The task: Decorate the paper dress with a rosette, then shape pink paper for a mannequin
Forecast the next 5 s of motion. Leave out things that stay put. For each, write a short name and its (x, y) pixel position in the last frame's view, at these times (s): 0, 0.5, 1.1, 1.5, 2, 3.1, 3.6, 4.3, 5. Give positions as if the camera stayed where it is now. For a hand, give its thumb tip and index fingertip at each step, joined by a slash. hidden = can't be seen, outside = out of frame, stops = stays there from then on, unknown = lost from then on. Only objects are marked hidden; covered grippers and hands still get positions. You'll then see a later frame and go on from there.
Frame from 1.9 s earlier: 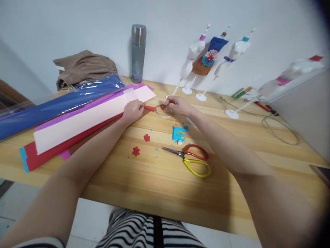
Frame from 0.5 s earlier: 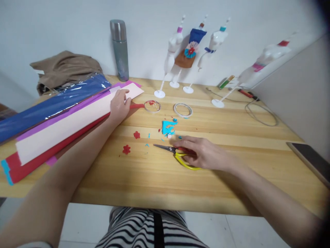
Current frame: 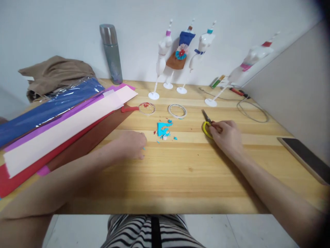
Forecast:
small turquoise paper strip: (170, 121) (161, 119) (155, 114) (153, 103) (158, 99) (161, 94) hidden hidden hidden
left hand: (137, 155)/(138, 148) (159, 138)/(160, 141) (150, 100)/(153, 101) (160, 108)/(157, 110) (163, 101)/(156, 104) (153, 97)/(150, 99) (151, 109)/(151, 111) (151, 106)/(153, 110) (150, 105)/(150, 109)
right hand: (209, 125)/(208, 128) (166, 129)/(161, 119) (156, 118)/(152, 118) (152, 102)/(156, 104) (157, 95)/(161, 100) (167, 90)/(169, 94) (168, 120)/(162, 122) (152, 142)/(152, 120) (147, 146)/(147, 150)

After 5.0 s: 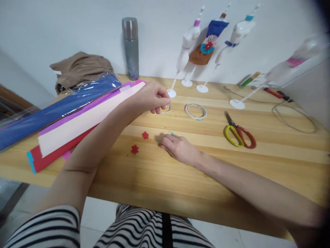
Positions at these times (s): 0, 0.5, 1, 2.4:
right hand: (160, 144)/(159, 148) (176, 129)/(169, 126) (154, 153)/(138, 153) (191, 128)/(185, 129)

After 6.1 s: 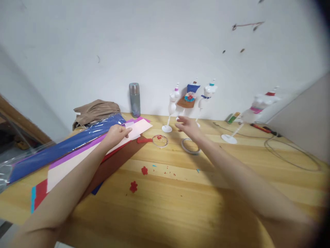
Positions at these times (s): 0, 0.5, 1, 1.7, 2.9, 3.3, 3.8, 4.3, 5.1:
white mannequin with purple collar: (173, 103) (187, 103) (189, 118) (189, 118) stops
pale pink paper sheet: (90, 156) (90, 157) (92, 156) (91, 157) (82, 161) (80, 160) (82, 153) (79, 161) (84, 163)
red paper sheet: (106, 156) (54, 193) (54, 193) (54, 193) (107, 155) (104, 154) (107, 150) (107, 154) (105, 159)
left hand: (131, 129)/(126, 140) (125, 140)/(124, 133) (126, 139)/(124, 136) (124, 134)/(124, 138) (122, 142)/(117, 140) (121, 140)/(118, 140) (112, 130)/(111, 136) (117, 141)/(116, 141) (117, 150)/(116, 146)
right hand: (176, 126)/(177, 120) (173, 123)/(174, 125) (173, 140)/(174, 142) (175, 142)/(176, 144) (185, 163)/(192, 164) stops

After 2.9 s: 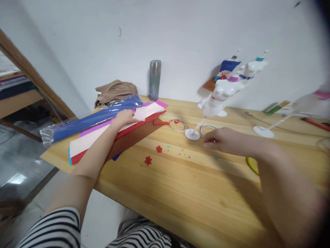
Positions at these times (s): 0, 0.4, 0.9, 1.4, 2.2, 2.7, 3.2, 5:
red paper strip: (161, 123) (161, 123) (161, 123) (161, 123) (161, 123) (161, 123) (161, 123) (168, 119)
pale pink paper sheet: (103, 133) (101, 132) (103, 125) (101, 132) (105, 135) (105, 131) (100, 133) (107, 131)
red paper sheet: (124, 131) (121, 130) (124, 126) (124, 130) (122, 134) (123, 131) (122, 127) (86, 153)
turquoise paper sheet: (70, 156) (69, 156) (70, 158) (70, 157) (69, 158) (69, 156) (124, 128) (70, 155)
brown paper sheet: (131, 138) (131, 138) (131, 138) (131, 138) (131, 138) (131, 138) (131, 138) (123, 146)
left hand: (138, 121)/(133, 120) (137, 119)/(134, 120) (129, 108)/(128, 114) (133, 120)/(132, 120) (133, 127)/(132, 125) (132, 126)/(134, 125) (131, 122)/(132, 122) (140, 131)/(143, 131)

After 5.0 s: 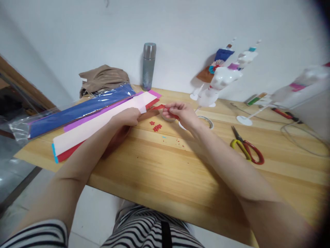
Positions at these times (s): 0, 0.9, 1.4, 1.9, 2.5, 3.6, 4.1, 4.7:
red and yellow scissors: (245, 147) (245, 147) (245, 147) (245, 147) (245, 147) (238, 158) (199, 155) (195, 161)
white tape roll: (205, 123) (205, 123) (205, 122) (204, 122) (211, 119) (214, 126) stops
red paper strip: (164, 110) (214, 136) stops
pale pink paper sheet: (98, 124) (90, 125) (92, 124) (93, 123) (90, 126) (92, 125) (94, 126) (86, 131)
red paper sheet: (75, 149) (114, 125) (114, 126) (115, 125) (114, 126) (116, 126) (116, 125) (112, 123)
turquoise paper sheet: (55, 153) (58, 152) (57, 152) (57, 152) (56, 152) (55, 153) (56, 153) (115, 125)
brown paper sheet: (118, 139) (124, 123) (124, 124) (124, 124) (122, 125) (122, 127) (125, 133) (125, 133)
small pale pink paper piece: (140, 105) (140, 105) (140, 105) (140, 105) (140, 105) (140, 105) (140, 105) (135, 95)
left hand: (134, 123)/(137, 122) (132, 115)/(129, 113) (131, 116)/(130, 115) (133, 117)/(130, 116) (133, 118)/(131, 116) (137, 119)/(133, 119) (130, 118)/(131, 113) (126, 114)/(125, 117)
right hand: (168, 110)/(164, 109) (184, 134)/(178, 137) unknown

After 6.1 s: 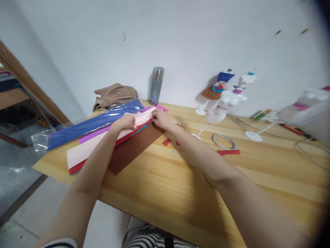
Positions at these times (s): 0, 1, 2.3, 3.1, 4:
pale pink paper sheet: (103, 139) (117, 134) (125, 131) (125, 132) (123, 124)
red paper sheet: (124, 137) (130, 132) (93, 134) (96, 140) (92, 134)
left hand: (134, 128)/(133, 129) (133, 115)/(132, 115) (125, 109)/(125, 111) (134, 125)/(132, 109) (125, 117)/(131, 113)
right hand: (155, 120)/(152, 122) (156, 109)/(153, 107) (157, 123)/(151, 122) (150, 118)/(147, 118) (160, 122)/(157, 124)

